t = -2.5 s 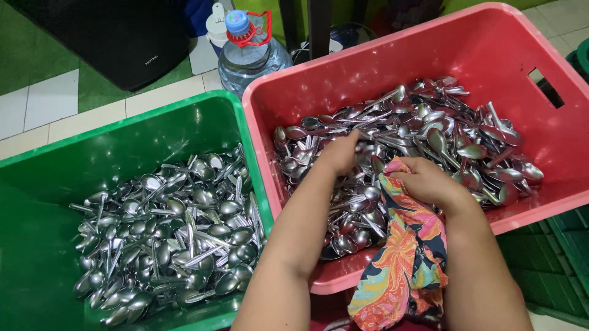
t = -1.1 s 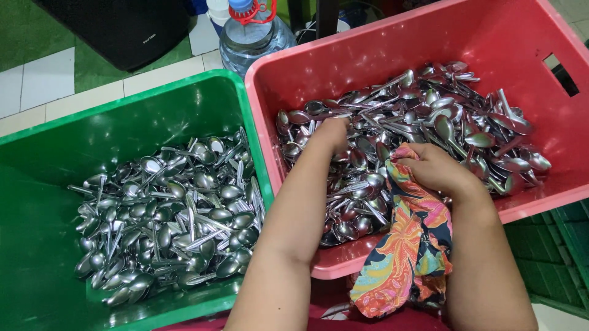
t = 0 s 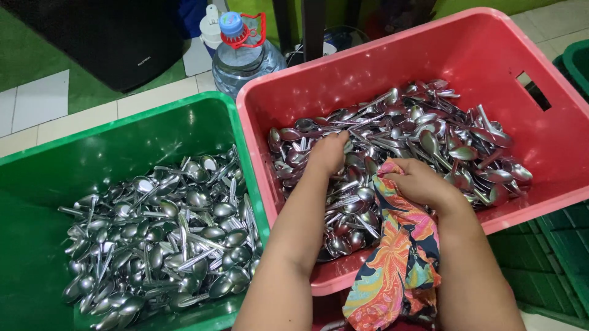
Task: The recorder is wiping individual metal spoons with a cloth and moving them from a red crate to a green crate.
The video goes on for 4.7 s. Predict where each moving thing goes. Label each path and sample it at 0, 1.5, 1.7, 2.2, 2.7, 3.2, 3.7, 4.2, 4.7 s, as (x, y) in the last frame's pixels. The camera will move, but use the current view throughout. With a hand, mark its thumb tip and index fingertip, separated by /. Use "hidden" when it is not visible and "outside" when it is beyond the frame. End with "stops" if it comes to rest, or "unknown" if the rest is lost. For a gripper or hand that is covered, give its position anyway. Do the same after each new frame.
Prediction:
floral cloth: (398, 253) (330, 289) (330, 277) (336, 265) (337, 266) (345, 244) (342, 274) (345, 267) (347, 260)
bunch of metal spoons: (348, 147) hidden (294, 247) (311, 208) (306, 209) (319, 187) (310, 190) (302, 188) (303, 188)
metal spoon: hidden hidden hidden hidden hidden hidden (334, 185) (327, 182) (332, 207)
left hand: (340, 153)/(343, 142) (266, 199)/(300, 150) (263, 181)/(295, 154) (297, 169)/(306, 157) (310, 224)/(319, 230) (315, 213)/(326, 227) (317, 229)/(320, 237) (323, 227)/(320, 230) (322, 223)/(317, 230)
right hand: (381, 183)/(379, 183) (291, 223)/(295, 175) (313, 223)/(308, 182) (339, 186)/(346, 154) (318, 195)/(314, 156) (353, 155)/(358, 151) (326, 207)/(343, 156) (347, 182)/(355, 173) (352, 161)/(353, 159)

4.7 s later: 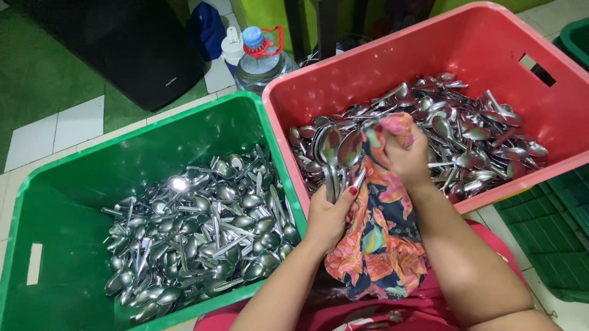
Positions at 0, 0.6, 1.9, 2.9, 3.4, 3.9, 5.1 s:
floral cloth: (379, 219) (377, 222) (440, 168) (381, 219) stops
bunch of metal spoons: (335, 158) (325, 158) (319, 156) (325, 160) (329, 159) (336, 159) (323, 156)
metal spoon: (362, 173) (365, 146) (359, 139) (347, 152) (358, 170) (366, 170) (399, 118)
left hand: (354, 186)/(350, 195) (345, 182)/(341, 193) (341, 184)/(338, 191) (352, 187)/(345, 196) (351, 186)/(346, 198) (354, 188)/(350, 199) (346, 184)/(340, 193)
right hand: (375, 131)/(376, 129) (385, 137)/(390, 115) (530, 90)/(501, 69) (363, 153)/(373, 136) (368, 142)/(377, 141) (386, 128)/(388, 129) (392, 144)/(388, 141)

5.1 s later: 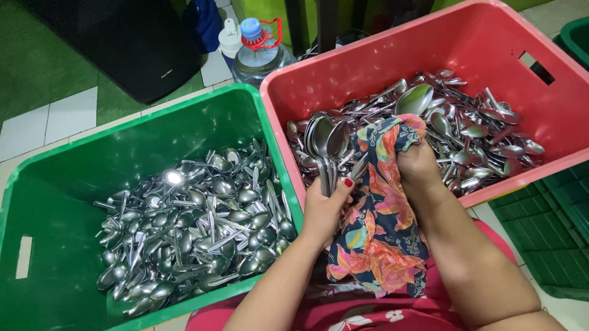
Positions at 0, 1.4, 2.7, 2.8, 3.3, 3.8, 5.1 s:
floral cloth: (381, 211) (384, 211) (382, 209) (384, 210) (383, 209) (376, 220) (373, 225)
metal spoon: hidden (362, 147) (362, 170) (366, 168) (365, 161) (370, 135) (401, 98)
right hand: (395, 139)/(391, 136) (399, 140)/(395, 116) (377, 138)/(390, 127) (387, 132)/(397, 128) (406, 127)/(401, 123) (367, 154)/(365, 143) (360, 160)/(356, 155)

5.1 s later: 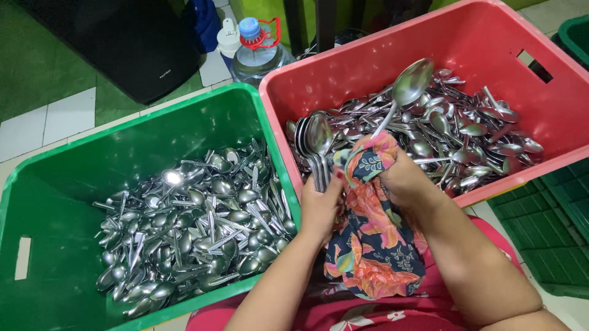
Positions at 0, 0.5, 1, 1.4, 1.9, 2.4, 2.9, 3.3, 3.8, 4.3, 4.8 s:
floral cloth: (373, 223) (371, 234) (388, 200) (378, 211) (379, 208) (378, 209) (383, 207) (376, 213) (372, 218) (379, 211) (372, 225)
bunch of metal spoons: (315, 149) (326, 143) (319, 149) (324, 151) (338, 155) (331, 154) (329, 152) (320, 155) (318, 153) (318, 153) (311, 152)
metal spoon: (400, 97) (273, 193) hidden hidden hidden hidden hidden hidden hidden hidden hidden
metal spoon: hidden hidden (351, 141) (361, 139) (363, 143) (365, 147) (366, 151) (358, 155) (373, 125) (396, 111) (367, 98)
left hand: (342, 172)/(337, 185) (327, 176)/(333, 178) (346, 178)/(341, 177) (356, 183)/(341, 179) (357, 178)/(353, 192) (350, 176)/(345, 189) (350, 175)/(346, 185) (344, 175)/(339, 184) (341, 170)/(338, 180) (352, 179)/(339, 185) (341, 172)/(330, 181)
right hand: (360, 159)/(356, 154) (337, 200)/(330, 158) (426, 122)/(419, 107) (371, 141)/(376, 123) (377, 142)/(388, 140) (364, 143)/(379, 116) (396, 133)/(395, 126) (368, 153)/(372, 137) (357, 154)/(358, 144) (383, 138)/(388, 122) (353, 167)/(352, 146)

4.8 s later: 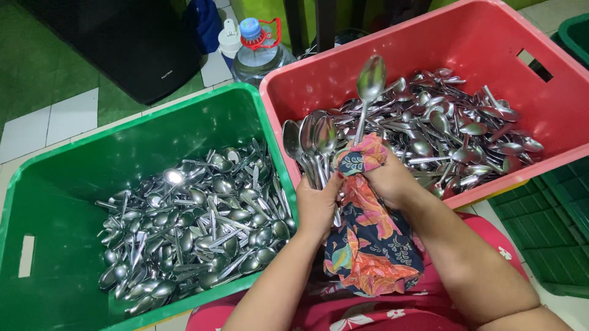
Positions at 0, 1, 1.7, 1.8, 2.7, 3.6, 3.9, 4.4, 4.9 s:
floral cloth: (372, 222) (374, 211) (379, 207) (377, 207) (383, 209) (373, 224) (370, 216) (376, 213) (369, 221)
bunch of metal spoons: (311, 150) (326, 151) (333, 155) (331, 155) (333, 154) (320, 153) (318, 152) (316, 157) (305, 155)
metal spoon: hidden (354, 151) (362, 162) (361, 161) (368, 162) (365, 132) (384, 119) (401, 114) (381, 113)
left hand: (341, 170)/(330, 179) (349, 179)/(346, 181) (356, 181)/(354, 193) (356, 180)/(354, 193) (356, 181)/(355, 189) (344, 176)/(342, 185) (338, 171)/(341, 178) (349, 179)/(342, 180) (344, 171)/(334, 176)
right hand: (353, 165)/(352, 144) (372, 138)/(368, 137) (372, 139)/(384, 125) (358, 146)/(371, 127) (393, 124)/(402, 126) (348, 164)/(349, 156) (361, 148)/(361, 142) (380, 140)/(378, 137) (354, 164)/(365, 154)

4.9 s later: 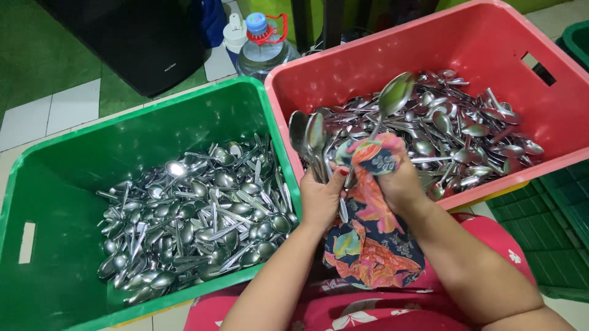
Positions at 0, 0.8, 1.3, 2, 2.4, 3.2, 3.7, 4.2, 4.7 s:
floral cloth: (372, 216) (374, 216) (373, 203) (447, 173) (388, 204) (373, 216) (394, 220) (381, 236) (402, 225)
bunch of metal spoons: (310, 149) (322, 152) (323, 147) (327, 145) (327, 148) (305, 145) (294, 146) (290, 145) (298, 143)
metal spoon: (387, 109) (407, 82) hidden hidden hidden hidden hidden hidden hidden
left hand: (348, 166)/(338, 171) (347, 161)/(344, 176) (337, 172)/(343, 175) (339, 166)/(343, 172) (335, 169)/(341, 170) (326, 167)/(328, 168) (323, 163)/(314, 154) (315, 154)/(315, 155) (332, 167)/(325, 158)
right hand: (359, 159)/(370, 150) (359, 155)/(361, 143) (381, 161)/(379, 146) (404, 140)/(379, 111) (405, 148)/(396, 98) (412, 196)/(389, 203) (442, 143)/(447, 167) (369, 215)/(354, 149) (451, 160)/(388, 170)

